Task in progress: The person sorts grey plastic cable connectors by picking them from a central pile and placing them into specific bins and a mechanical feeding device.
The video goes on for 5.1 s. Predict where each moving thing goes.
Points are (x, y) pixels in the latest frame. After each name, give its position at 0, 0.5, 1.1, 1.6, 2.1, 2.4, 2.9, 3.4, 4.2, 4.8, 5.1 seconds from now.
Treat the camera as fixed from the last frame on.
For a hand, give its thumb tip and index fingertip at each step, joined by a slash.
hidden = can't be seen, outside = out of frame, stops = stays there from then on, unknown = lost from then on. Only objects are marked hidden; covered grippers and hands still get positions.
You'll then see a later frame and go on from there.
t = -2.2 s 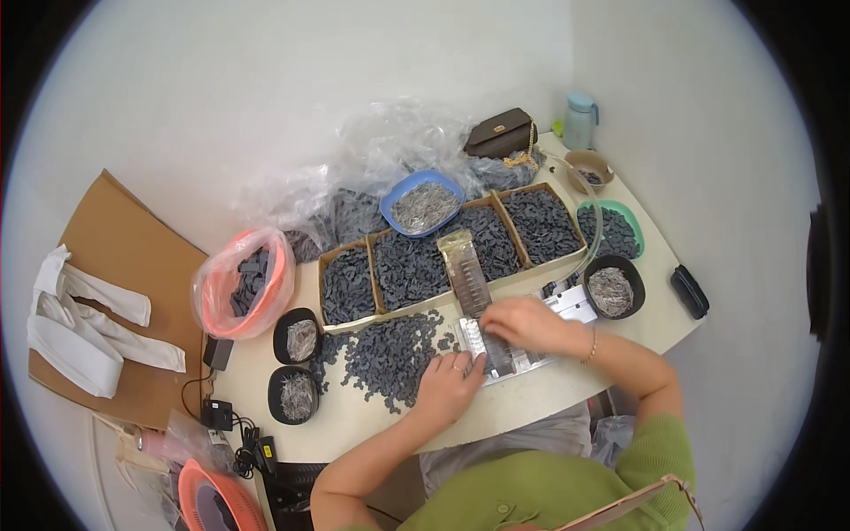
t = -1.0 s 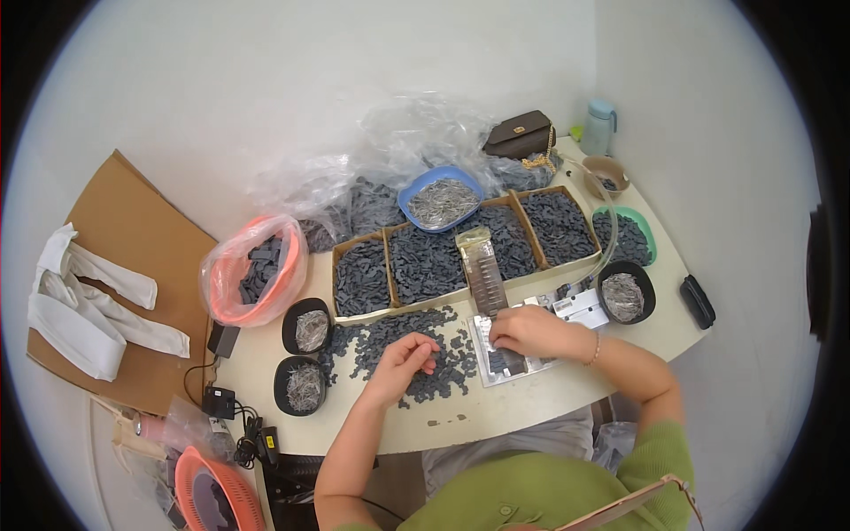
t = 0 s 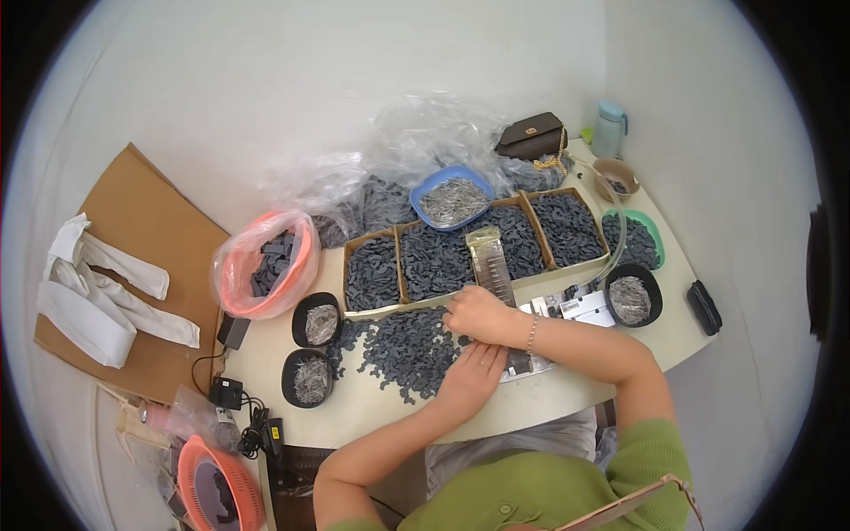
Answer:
left hand: (493, 372)/(502, 347) (443, 319)/(445, 311) (438, 323)/(440, 313) (441, 341)/(440, 333) (463, 337)/(466, 330) (492, 372)/(500, 359) (505, 386)/(505, 363) (440, 332)/(450, 325) (494, 328)/(492, 319) (484, 350)/(479, 331) (349, 354)/(342, 343)
right hand: (458, 325)/(459, 320) (501, 331)/(500, 325) (485, 341)/(482, 334) (473, 321)/(464, 312) (512, 349)/(500, 337) (517, 355)/(505, 344) (515, 358)/(499, 341) (610, 265)/(605, 253) (625, 243)/(626, 236) (503, 325)/(501, 317) (510, 339)/(501, 325)

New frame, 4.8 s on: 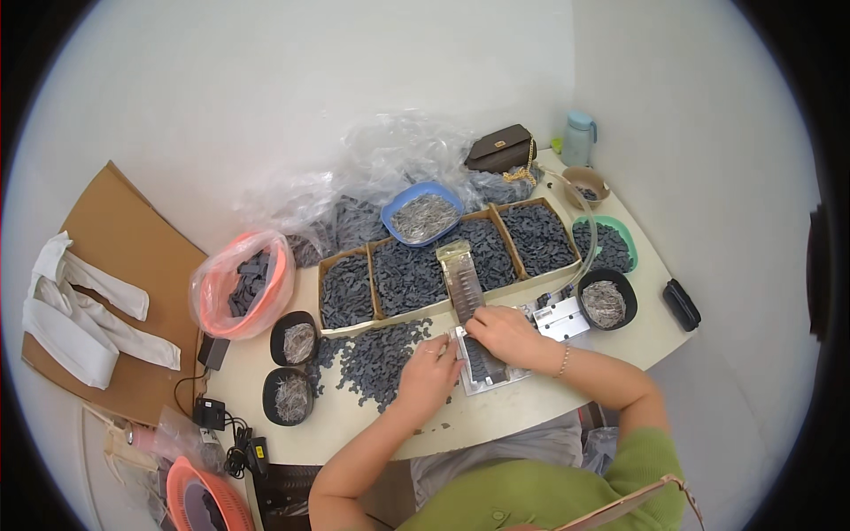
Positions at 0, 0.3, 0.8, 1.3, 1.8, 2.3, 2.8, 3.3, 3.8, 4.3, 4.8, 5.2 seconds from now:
left hand: (461, 362)/(456, 344) (329, 371)/(321, 360) (283, 391)/(281, 389) (482, 375)/(480, 372) (490, 394)/(477, 353) (322, 330)/(315, 320) (300, 340)/(298, 339) (449, 371)/(452, 367) (491, 381)/(488, 362) (486, 376)/(472, 336) (486, 374)/(475, 329) (497, 392)/(484, 347)
right hand: (479, 336)/(476, 329) (487, 350)/(477, 337) (602, 306)/(600, 298) (607, 304)/(606, 302) (511, 369)/(503, 361) (501, 323)/(489, 321) (425, 238)/(425, 230) (428, 229)/(426, 224) (481, 312)/(482, 309) (496, 344)/(488, 333) (505, 351)/(490, 334) (504, 351)/(491, 330)

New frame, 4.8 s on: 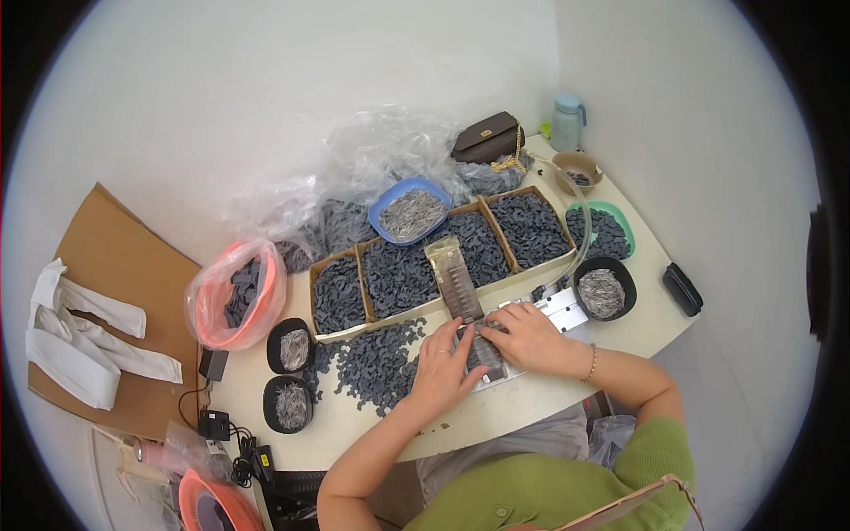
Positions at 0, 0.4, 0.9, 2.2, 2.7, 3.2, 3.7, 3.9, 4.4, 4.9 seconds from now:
hinged metal jig lid with taped handle: (454, 280) (454, 280) (454, 280) (454, 280) (479, 347) (480, 348) (455, 280) stops
assembled grey connector block: (482, 354) (482, 354) (482, 354) (482, 354) (482, 354) (482, 354) (482, 354) (477, 349) (240, 276) hidden
left hand: (483, 371)/(469, 326) (496, 389)/(480, 343) (483, 392)/(475, 352) (483, 379)/(466, 337) (454, 397)/(456, 382) (440, 375)/(439, 362) (474, 381)/(472, 367) (474, 378)/(472, 372) (248, 272)/(243, 270) (348, 289)/(349, 285)
right hand: (501, 346)/(485, 330) (500, 347)/(485, 326) (505, 359)/(488, 338) (442, 205)/(447, 194) (502, 395)/(489, 390) (501, 405)/(488, 396) (469, 259)/(457, 233) (527, 216)/(521, 209) (524, 245)/(516, 237) (505, 278)/(511, 269)

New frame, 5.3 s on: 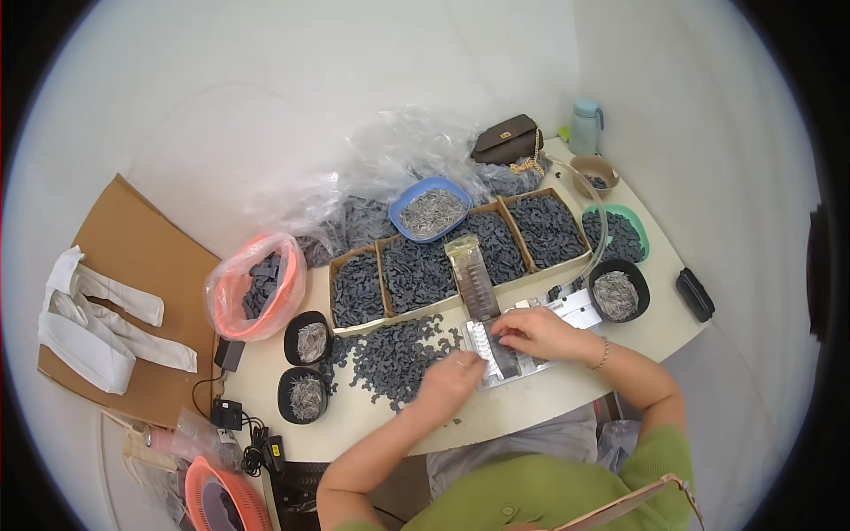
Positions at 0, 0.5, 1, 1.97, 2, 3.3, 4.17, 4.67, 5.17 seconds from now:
left hand: (468, 371)/(478, 358) (468, 376)/(471, 368) (414, 268)/(414, 265) (470, 379)/(474, 371) (461, 372)/(463, 364) (466, 376)/(466, 365) (439, 353)/(435, 346) (480, 358)/(488, 341) (456, 337)/(453, 326)
right hand: (505, 342)/(496, 333) (506, 386)/(492, 375) (512, 293)/(503, 289) (504, 372)/(498, 362) (504, 373)/(498, 363) (495, 367)/(490, 350) (490, 336)/(485, 331) (511, 356)/(506, 337) (627, 243)/(625, 233)

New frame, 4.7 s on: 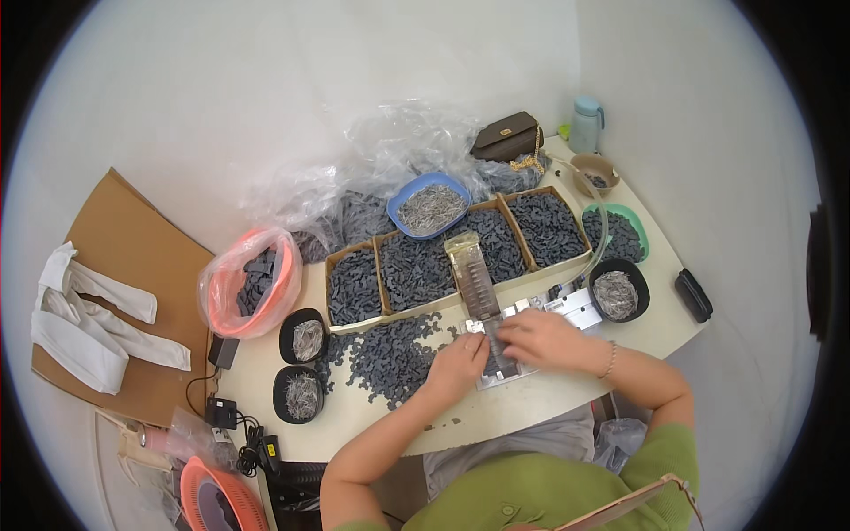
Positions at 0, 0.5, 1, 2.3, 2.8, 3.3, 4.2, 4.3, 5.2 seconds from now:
left hand: (478, 357)/(486, 340) (454, 336)/(451, 324) (471, 335)/(475, 326) unknown
right hand: (510, 355)/(504, 336) (625, 242)/(623, 232) (618, 223)/(616, 218) (513, 335)/(497, 321) (613, 299)/(615, 293) (581, 314)/(579, 305) (520, 358)/(501, 344) (511, 354)/(492, 338) (523, 384)/(514, 360)

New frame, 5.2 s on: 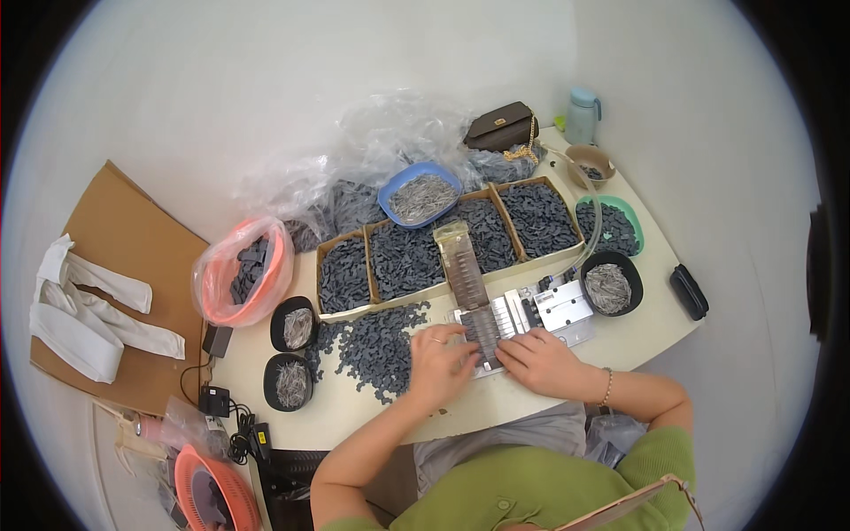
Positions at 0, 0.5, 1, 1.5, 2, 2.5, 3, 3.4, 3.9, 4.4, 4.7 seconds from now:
left hand: (469, 357)/(470, 348) (305, 321)/(302, 317) (300, 323)/(297, 323) (453, 354)/(456, 347) (485, 362)/(486, 344) (475, 355)/(464, 320) (484, 357)/(474, 323) (461, 341)/(478, 320) (483, 361)/(478, 325) (485, 374)/(481, 337) (487, 378)/(482, 340)
right hand: (511, 376)/(502, 352) (510, 388)/(499, 351) (456, 217)/(457, 214) (421, 209)/(421, 207) (440, 200)/(441, 198) (489, 324)/(484, 315) (490, 331)/(483, 321) (498, 330)/(487, 318) (504, 331)/(488, 316) (512, 348)/(494, 334) (507, 348)/(495, 336)

